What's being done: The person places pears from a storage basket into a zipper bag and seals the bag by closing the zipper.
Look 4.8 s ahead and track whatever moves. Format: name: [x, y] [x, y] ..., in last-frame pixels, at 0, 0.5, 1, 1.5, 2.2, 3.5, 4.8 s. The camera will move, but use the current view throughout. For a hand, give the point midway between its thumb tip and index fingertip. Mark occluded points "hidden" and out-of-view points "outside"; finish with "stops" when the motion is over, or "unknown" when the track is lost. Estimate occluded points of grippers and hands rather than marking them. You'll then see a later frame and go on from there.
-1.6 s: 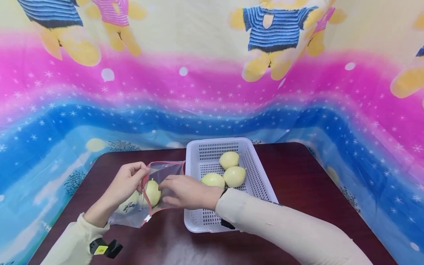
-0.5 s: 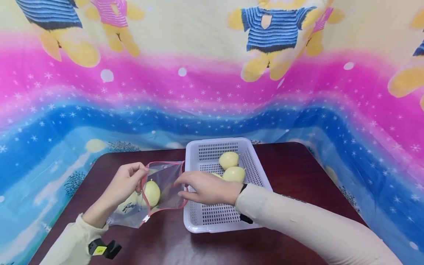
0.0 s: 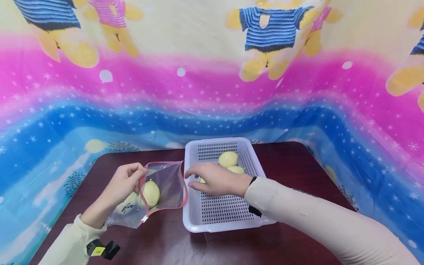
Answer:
right hand: [188, 181] [198, 172] [205, 171] [207, 172] [205, 179] [208, 187] [202, 176]

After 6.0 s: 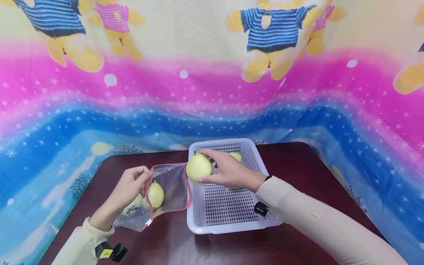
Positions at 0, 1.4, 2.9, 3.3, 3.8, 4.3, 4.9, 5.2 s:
yellow pear: [199, 169] [168, 183] [160, 198] [158, 200] stops
right hand: [199, 168] [167, 183] [161, 200] [160, 197] [163, 199] [165, 198] [175, 196] [185, 192]

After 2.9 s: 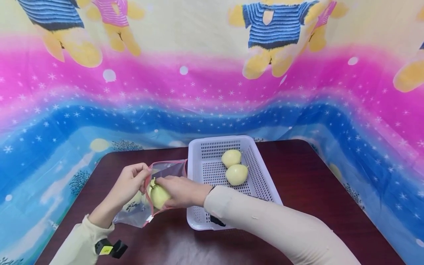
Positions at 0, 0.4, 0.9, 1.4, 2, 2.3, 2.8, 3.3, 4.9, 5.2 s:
right hand: [160, 197] [160, 194] [163, 195] [165, 195] [175, 193] [185, 189] [201, 183] [213, 180] [225, 173] [228, 172]

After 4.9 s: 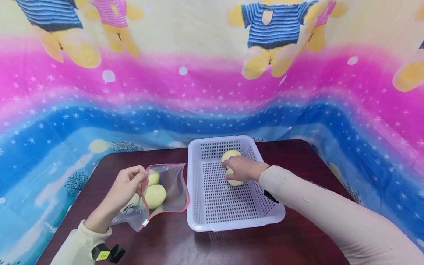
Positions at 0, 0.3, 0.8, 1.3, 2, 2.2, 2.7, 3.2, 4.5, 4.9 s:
yellow pear: [235, 177] [236, 178] [235, 177] [235, 180] [234, 179] [232, 177] [227, 177] [226, 173] [206, 174] [200, 178]
right hand: [225, 173] [228, 172] [235, 177] [236, 182] [233, 178] [231, 178] [227, 177] [225, 173] [204, 174] [197, 178]

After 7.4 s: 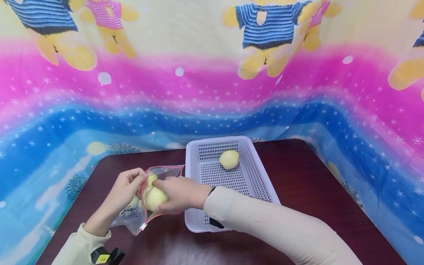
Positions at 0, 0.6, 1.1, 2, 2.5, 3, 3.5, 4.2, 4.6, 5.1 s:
yellow pear: [156, 199] [154, 206] [150, 210] stops
right hand: [157, 200] [155, 209] [152, 209] [159, 199] [165, 193] [171, 186] [184, 178] [203, 166] [209, 160] [214, 157]

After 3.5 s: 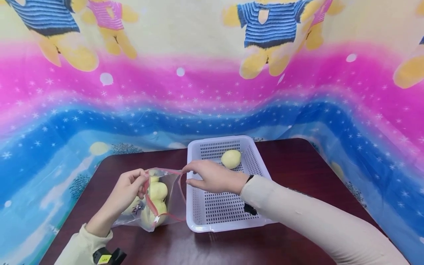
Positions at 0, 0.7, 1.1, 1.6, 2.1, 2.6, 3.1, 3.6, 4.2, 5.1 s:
yellow pear: [231, 159] [231, 159] [231, 159] [231, 159] [226, 160] [227, 162] [229, 166] [230, 168] [227, 161] [216, 163]
right hand: [185, 178] [204, 166] [211, 160] [215, 156] [221, 155] [228, 159] [232, 165] [232, 168] [228, 161] [218, 162]

